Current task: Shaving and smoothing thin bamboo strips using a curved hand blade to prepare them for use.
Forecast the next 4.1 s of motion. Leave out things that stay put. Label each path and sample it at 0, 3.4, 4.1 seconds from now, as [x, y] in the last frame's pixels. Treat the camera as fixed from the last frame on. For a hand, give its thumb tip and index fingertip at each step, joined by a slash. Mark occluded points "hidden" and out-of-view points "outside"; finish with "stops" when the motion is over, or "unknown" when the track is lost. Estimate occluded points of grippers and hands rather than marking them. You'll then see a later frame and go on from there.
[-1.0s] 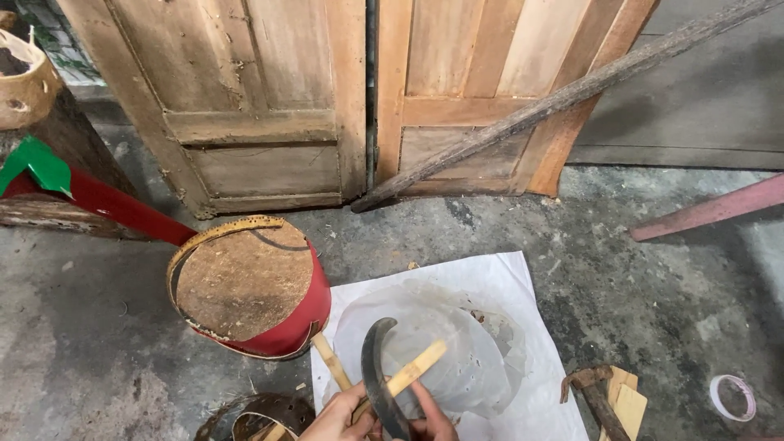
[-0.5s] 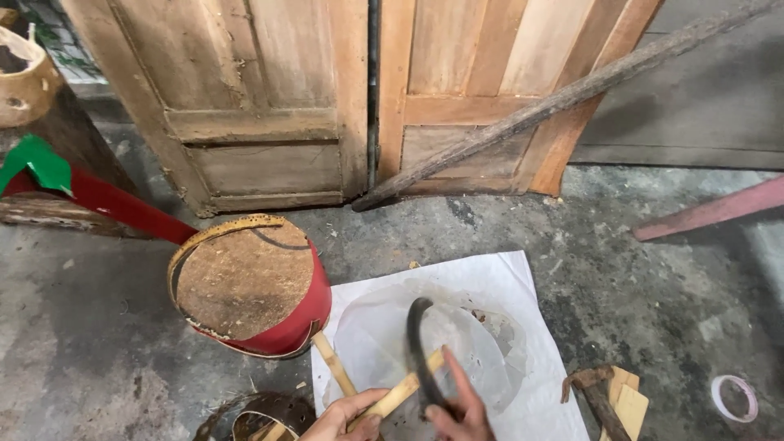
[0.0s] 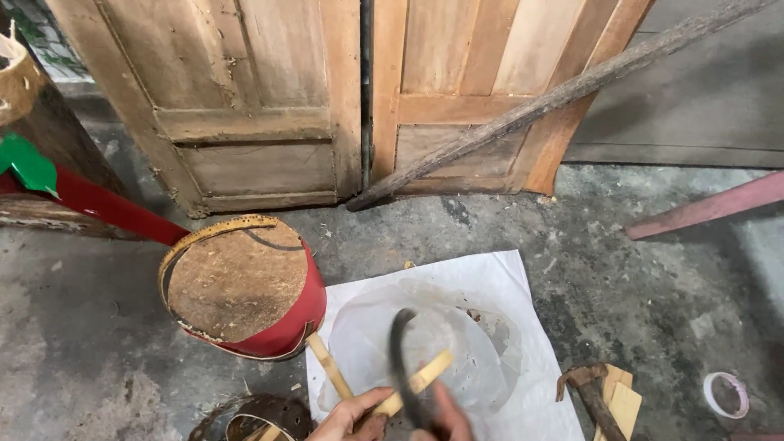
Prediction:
curved dark hand blade: [401, 377] [421, 373] [394, 377]
right hand: [422, 421]/[436, 367] [436, 411]/[441, 372] [404, 434]/[417, 376]

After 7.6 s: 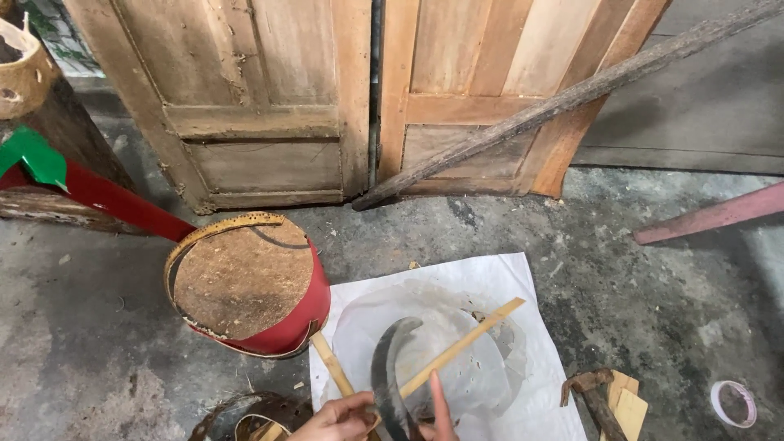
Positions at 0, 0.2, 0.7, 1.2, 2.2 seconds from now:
curved dark hand blade: hidden [413, 380] [485, 361] [426, 391] [375, 396]
thin pale bamboo strip: [419, 380] [420, 386] [403, 376] [416, 396] [427, 389]
left hand: [366, 419]/[378, 397] [368, 423]/[390, 404] [359, 419]/[379, 396] [369, 422]/[389, 405] [395, 418]/[395, 400]

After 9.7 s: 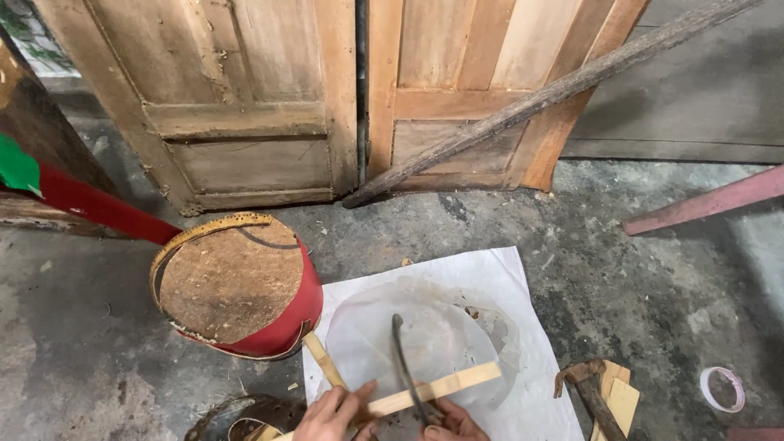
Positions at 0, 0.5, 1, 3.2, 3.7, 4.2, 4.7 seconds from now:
curved dark hand blade: hidden [486, 357] hidden [444, 367] [442, 367] [439, 367] [441, 356]
thin pale bamboo strip: [386, 405] [414, 392] [452, 371] [400, 407] [408, 393] [397, 400] [385, 406]
left hand: [372, 423]/[371, 381] [326, 431]/[332, 440] [378, 422]/[395, 418] outside/[389, 433] [375, 429]/[398, 400] unknown

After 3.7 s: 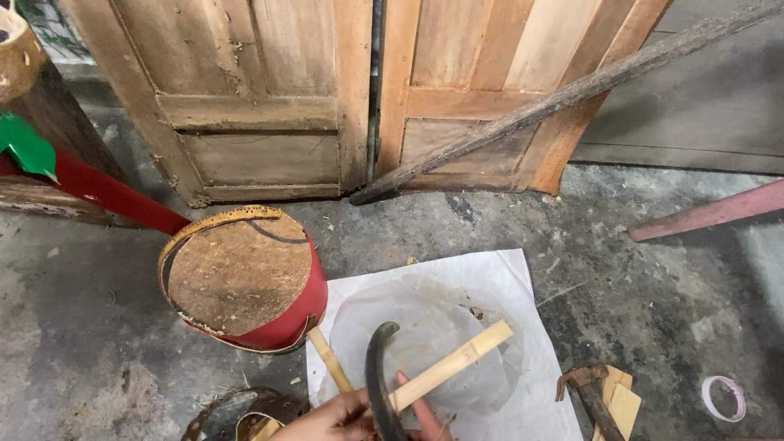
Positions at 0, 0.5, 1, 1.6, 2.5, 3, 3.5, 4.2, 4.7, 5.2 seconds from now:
curved dark hand blade: [444, 367] [442, 367] [444, 356] [446, 342] [464, 341] [498, 343] [485, 343] [472, 342] [448, 356] [421, 364]
thin pale bamboo strip: [410, 392] [399, 398] [387, 404] [375, 392] [356, 386] [356, 392] [352, 411] [350, 409] [362, 419] [386, 402]

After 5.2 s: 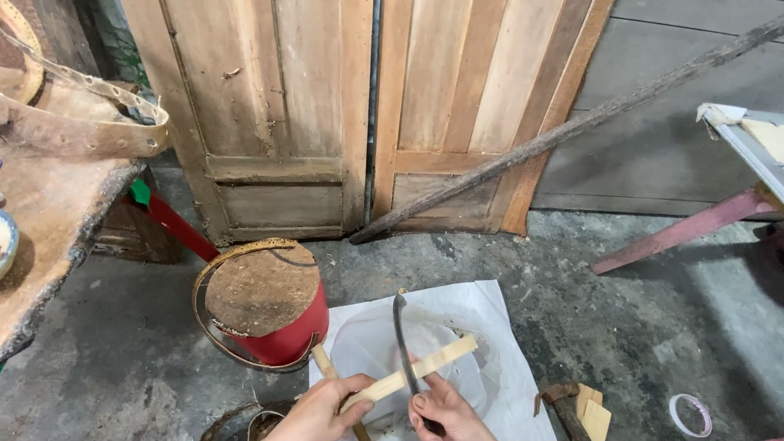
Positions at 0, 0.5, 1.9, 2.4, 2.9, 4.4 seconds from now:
curved dark hand blade: [407, 364] [478, 352] hidden [432, 362] [405, 371] [445, 366]
thin pale bamboo strip: [377, 391] [395, 374] [431, 376] [406, 384] [394, 395] [393, 385]
left hand: [368, 405]/[382, 392] [336, 402]/[343, 413] [363, 414]/[370, 416] [365, 421]/[365, 413] [388, 405]/[399, 412] [363, 423]/[374, 383]
right hand: [417, 400]/[409, 354] [476, 372]/[463, 337] unknown

